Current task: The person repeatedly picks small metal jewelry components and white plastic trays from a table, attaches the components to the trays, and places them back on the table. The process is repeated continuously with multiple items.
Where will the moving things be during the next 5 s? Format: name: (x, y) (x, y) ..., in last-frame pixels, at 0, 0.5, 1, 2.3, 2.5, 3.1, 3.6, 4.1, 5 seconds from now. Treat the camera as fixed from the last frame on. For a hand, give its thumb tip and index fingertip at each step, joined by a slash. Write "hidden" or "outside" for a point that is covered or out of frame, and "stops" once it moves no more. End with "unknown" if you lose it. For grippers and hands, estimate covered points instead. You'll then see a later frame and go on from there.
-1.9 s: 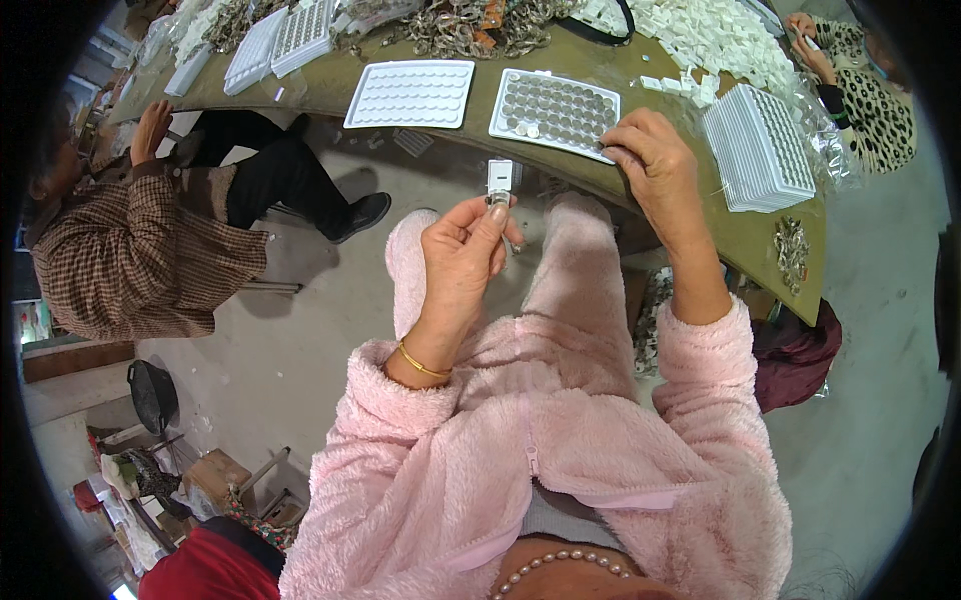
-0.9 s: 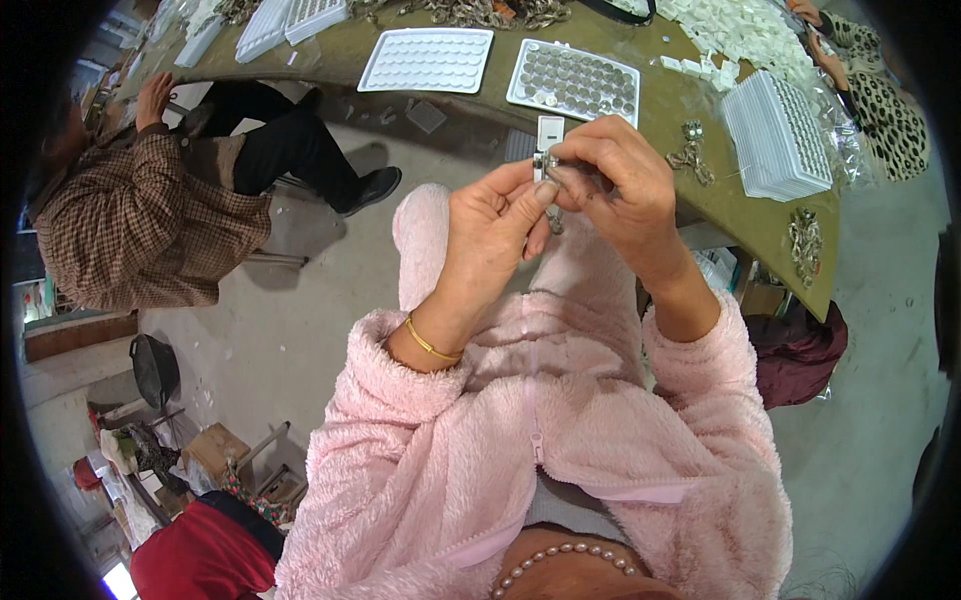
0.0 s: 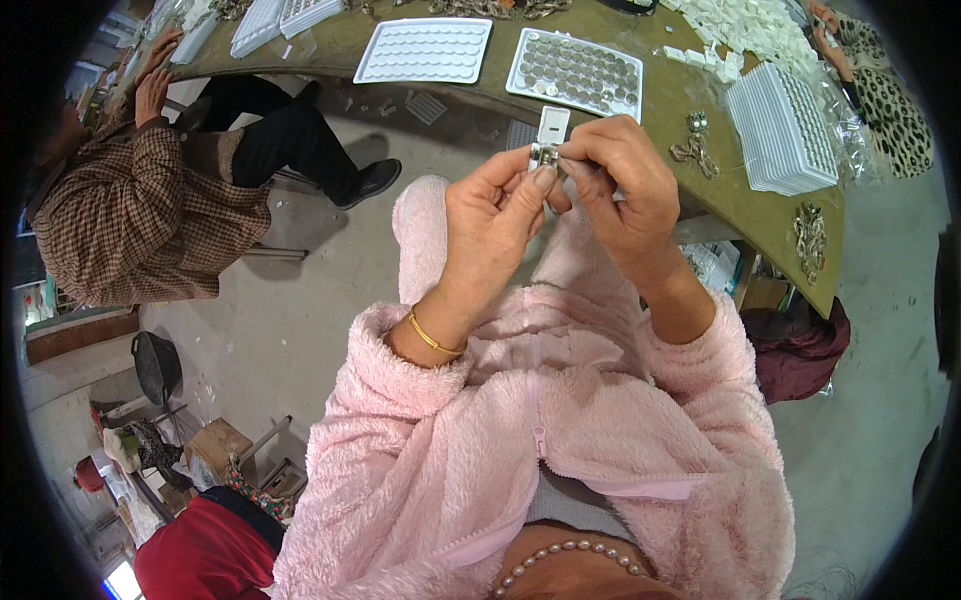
white plastic battery case with LED string: (550, 138) (548, 143) (575, 174) (553, 169) (561, 170) (565, 176) (563, 178) (579, 194) (575, 202)
silver button battery: (550, 154) (548, 161) (567, 187) hidden hidden hidden hidden hidden hidden
left hand: (549, 173)/(559, 156) (555, 177)/(557, 156) (565, 204)/(576, 206) (532, 171)/(550, 169) (540, 176)/(555, 172) (547, 182)/(562, 176) (545, 184)/(562, 182) (567, 201)/(581, 186) (566, 198)/(576, 203)
right hand: (569, 163)/(574, 151) (565, 164)/(566, 153) (576, 162)/(564, 162) (608, 176)/(615, 156) (659, 140)/(665, 120) (644, 178)/(657, 125) (647, 178)/(652, 130) (658, 180)/(657, 166) (592, 206)/(591, 168)

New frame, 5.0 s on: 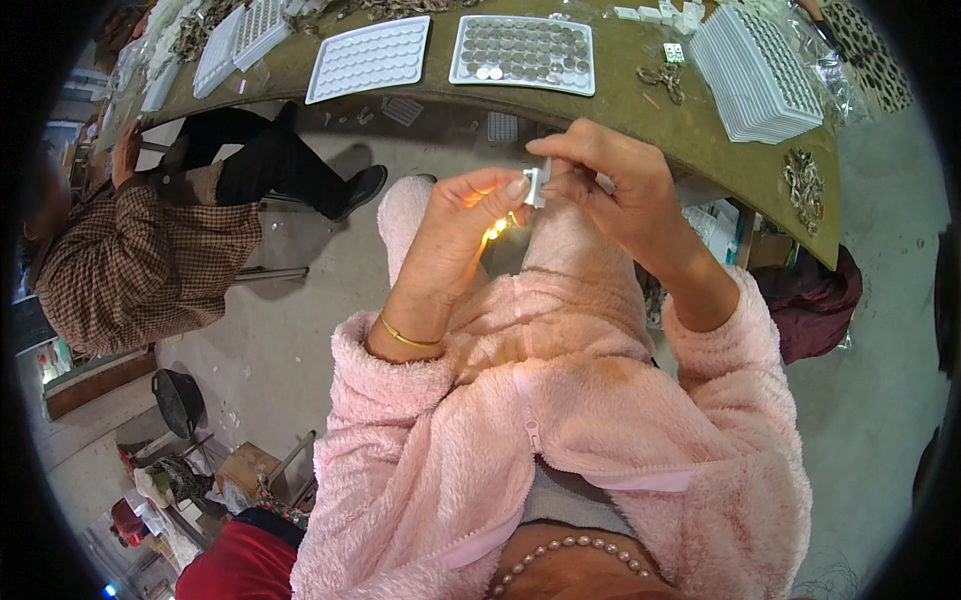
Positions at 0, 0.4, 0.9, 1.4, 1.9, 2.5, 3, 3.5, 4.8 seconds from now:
white plastic battery case with LED string: (533, 186) (531, 172) (537, 177) (500, 170) hidden hidden hidden hidden hidden
white hinged plastic battery case: (625, 12) (625, 12) (625, 12) (625, 12) (625, 12) outside (535, 97) (515, 142) (527, 117)
bunch of coiled LED wires with small circuit boards: (662, 76) (662, 76) (662, 76) (662, 76) (674, 73) (687, 69) (620, 102) (550, 139) (561, 175)
left hand: (523, 184)/(537, 187) (518, 171)/(534, 177) (528, 176)/(538, 172) (475, 133)/(525, 133) outside (639, 1)/outside (554, 129)/(526, 85) (524, 166)/(507, 156) (527, 152)/(522, 122)
right hand: (552, 188)/(542, 149) (558, 175)/(566, 165) (565, 175)/(565, 163) (667, 63)/(677, 55) (624, 75)/(614, 48) (657, 44)/(647, 25) (625, 73)/(578, 45) (584, 91)/(523, 73) (548, 155)/(550, 120)

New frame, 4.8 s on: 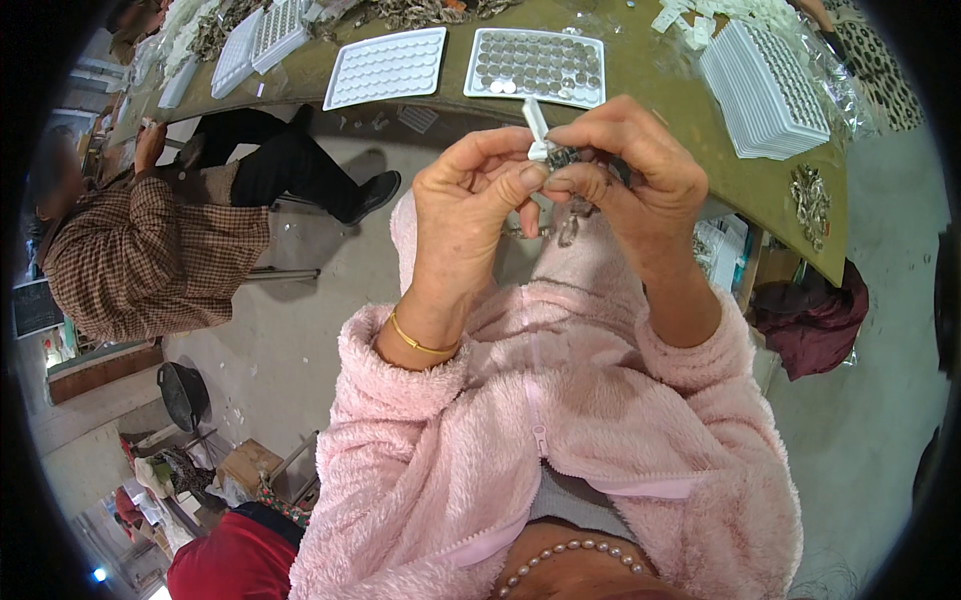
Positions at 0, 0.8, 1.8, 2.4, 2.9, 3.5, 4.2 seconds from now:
white hinged plastic battery case: (538, 132) (526, 144) (521, 134) (510, 130) (533, 142) (526, 139) (537, 146)
bunch of coiled LED wires with small circuit boards: (568, 192) (565, 157) (639, 130) (691, 145) (671, 159) (646, 177) (651, 164)
single coiled LED wire: hidden hidden (567, 143) (590, 162) (610, 188) (557, 254) hidden
left hand: (537, 167)/(532, 136) (541, 176)/(530, 146) (542, 149)/(546, 127) (531, 141)/(533, 136) (552, 165)/(549, 134) (521, 142)/(551, 152) (558, 165)/(557, 132)
right hand: (557, 170)/(559, 137) (572, 166)/(573, 148) (646, 128)/(656, 115) (700, 127)/(700, 112) (642, 108)/(648, 89) (577, 166)/(581, 159) (591, 155)/(594, 155)

